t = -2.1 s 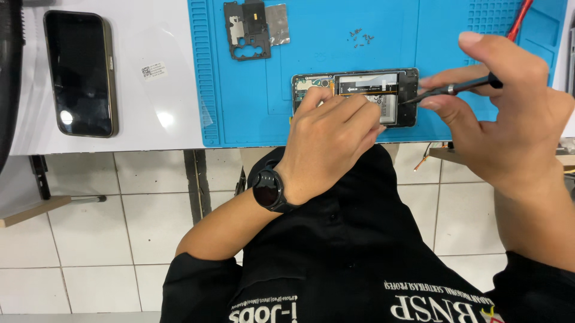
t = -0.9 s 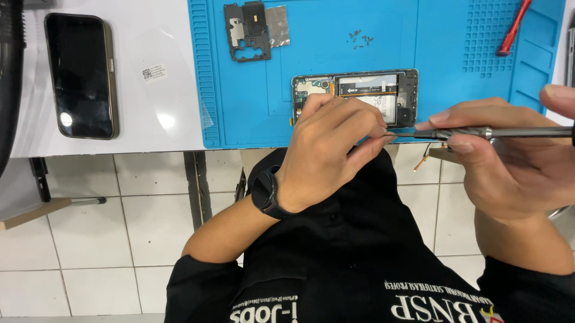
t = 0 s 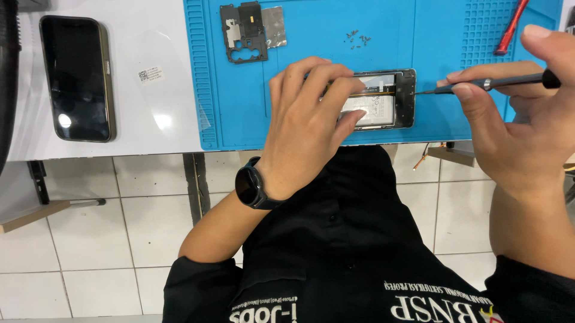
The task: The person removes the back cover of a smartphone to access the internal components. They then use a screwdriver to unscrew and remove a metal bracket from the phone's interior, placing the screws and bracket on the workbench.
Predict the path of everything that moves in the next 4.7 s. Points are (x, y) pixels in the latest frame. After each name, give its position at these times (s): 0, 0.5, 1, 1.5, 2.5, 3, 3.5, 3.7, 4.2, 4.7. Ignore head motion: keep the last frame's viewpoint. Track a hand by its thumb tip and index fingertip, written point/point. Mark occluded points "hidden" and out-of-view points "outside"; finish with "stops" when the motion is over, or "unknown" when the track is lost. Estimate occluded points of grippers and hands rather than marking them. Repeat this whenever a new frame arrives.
gray metal precision screwdriver: (486, 84) (468, 84) (467, 84) (471, 80) (472, 71) (471, 72) (466, 76) (465, 75) (516, 88) (523, 120)
left hand: (359, 112)/(357, 89) (346, 83)/(340, 69) (328, 40)/(341, 44) (338, 28)/(349, 53) (341, 14)/(343, 27) (337, 17)/(339, 31) (345, 24)/(339, 30) (344, 23)/(338, 28) (361, 24)/(357, 39) (398, 97)/(406, 117)
right hand: (461, 76)/(520, 38) (460, 88)/(499, 32) (478, 85)/(511, 22) (460, 84)/(488, 31) (441, 72)/(485, 29) (449, 71)/(488, 25) (441, 74)/(478, 37) (438, 74)/(477, 40) (483, 83)/(492, 65) (516, 122)/(487, 102)

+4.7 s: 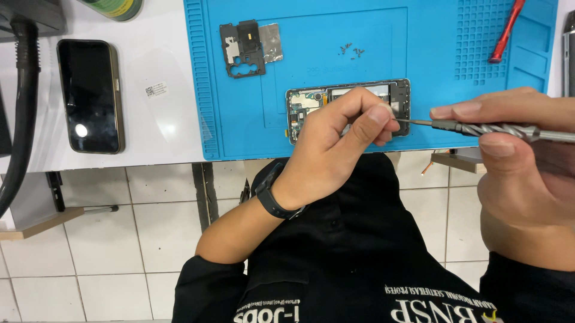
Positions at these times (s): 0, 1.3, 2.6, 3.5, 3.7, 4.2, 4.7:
gray metal precision screwdriver: (503, 131) (505, 74) (458, 63) (459, 66) stops
left hand: (380, 110)/(392, 128) (381, 138)/(392, 102) (381, 134)/(391, 102) (380, 132)/(383, 111) (368, 105)/(362, 107) (323, 53)/(341, 57) (338, 45)/(350, 64)
right hand: (494, 133)/(470, 112) (483, 65)/(469, 68) (449, 58)/(481, 6) (469, 54)/(480, 5) (455, 59)/(486, 4) (468, 62)/(491, 0) (455, 58)/(479, 9)

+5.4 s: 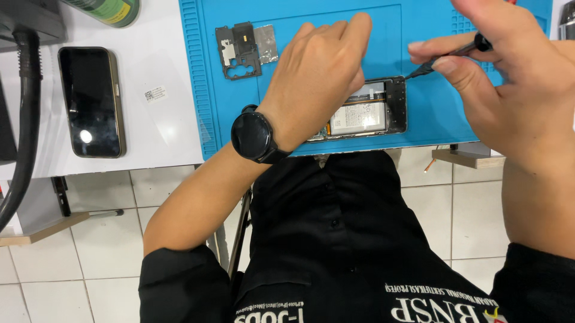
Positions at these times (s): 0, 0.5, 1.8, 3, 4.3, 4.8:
gray metal precision screwdriver: (447, 59) (446, 57) (450, 57) (447, 57) (492, 95) (489, 93)
left hand: (329, 58)/(348, 60) (332, 49)/(354, 47) (350, 78)/(375, 58) (376, 97)/(388, 76) (397, 118)/(395, 88) (392, 113)/(393, 87)
right hand: (440, 48)/(457, 3) (421, 54)/(459, 15) (427, 52)/(465, 13) (421, 53)/(459, 19) (501, 89)/(463, 85) (491, 88)/(455, 84)

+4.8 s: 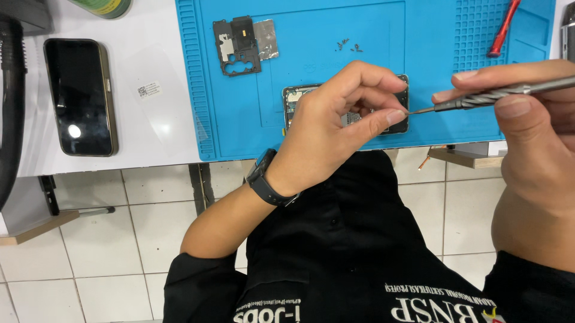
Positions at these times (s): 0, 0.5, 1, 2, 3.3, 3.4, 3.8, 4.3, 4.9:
gray metal precision screwdriver: (499, 95) (499, 98) (480, 102) (462, 99) (462, 101) (460, 104) (457, 105) (459, 97) (453, 88)
left hand: (399, 114)/(400, 87) (405, 114)/(402, 91) (374, 130)/(380, 96) (371, 132)/(379, 90) (353, 35)/(357, 68) (357, 32)/(357, 66) (364, 22)/(362, 45) (366, 1)/(366, 1) (346, 1)/(351, 7)
right hand: (502, 90)/(462, 85) (508, 90)/(473, 89) (454, 103)/(512, 52) (429, 100)/(475, 63) (456, 107)/(485, 49) (460, 103)/(474, 55) (462, 96)/(462, 60) (452, 91)/(472, 54) (444, 92)/(471, 43)

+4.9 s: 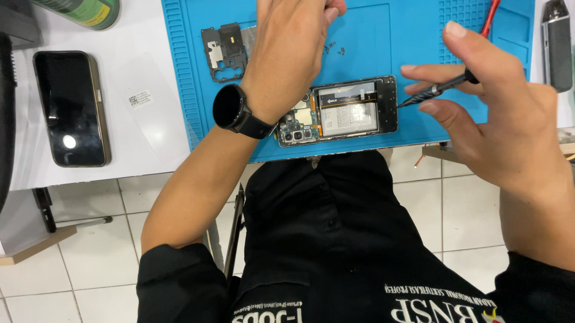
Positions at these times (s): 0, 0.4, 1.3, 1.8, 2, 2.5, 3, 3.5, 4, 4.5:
gray metal precision screwdriver: (437, 90) (437, 93) (494, 111) (495, 120) (495, 121) (497, 122) (493, 120) (488, 117) (463, 120) (462, 120)
left hand: (330, 8)/(335, 14) (333, 17)/(331, 27) (393, 124)/(383, 123) (400, 133)/(390, 130) (401, 133)/(391, 130) (401, 135)/(395, 131) (403, 147)/(393, 123) (366, 138)/(370, 85) (367, 139)/(367, 89) (366, 138)/(366, 92)
right hand: (429, 93)/(450, 46) (416, 95)/(447, 54) (475, 108)/(468, 100) (473, 117)/(463, 111) (476, 120)/(465, 111) (476, 122)/(464, 109) (464, 116)/(456, 117) (458, 114)/(525, 68) (439, 114)/(494, 83) (438, 113)/(492, 82)

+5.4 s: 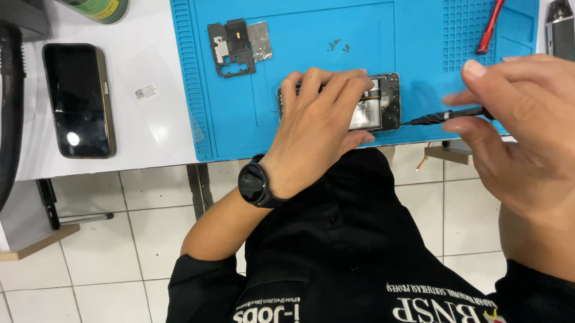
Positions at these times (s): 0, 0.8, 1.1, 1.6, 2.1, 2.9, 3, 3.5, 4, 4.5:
gray metal precision screwdriver: (448, 116) (442, 117) (445, 117) (444, 116) (443, 116) (442, 113) (441, 115) (506, 144) (499, 144) (486, 140)
left hand: (370, 138)/(365, 89) (317, 28)/(328, 45) (335, 28)/(337, 56) (328, 27)/(326, 47) (320, 21)/(329, 22) (353, 54)/(347, 66) (356, 64)/(353, 76) (386, 108)/(386, 143) (384, 110)/(382, 148) (385, 113)/(386, 145)
right hand: (449, 117)/(465, 71) (450, 114)/(449, 77) (442, 115)/(468, 71) (432, 112)/(454, 79) (430, 117)/(450, 82) (432, 107)/(451, 78) (430, 109)/(449, 81) (498, 141)/(475, 123) (483, 146)/(467, 123) (457, 139)/(440, 119)

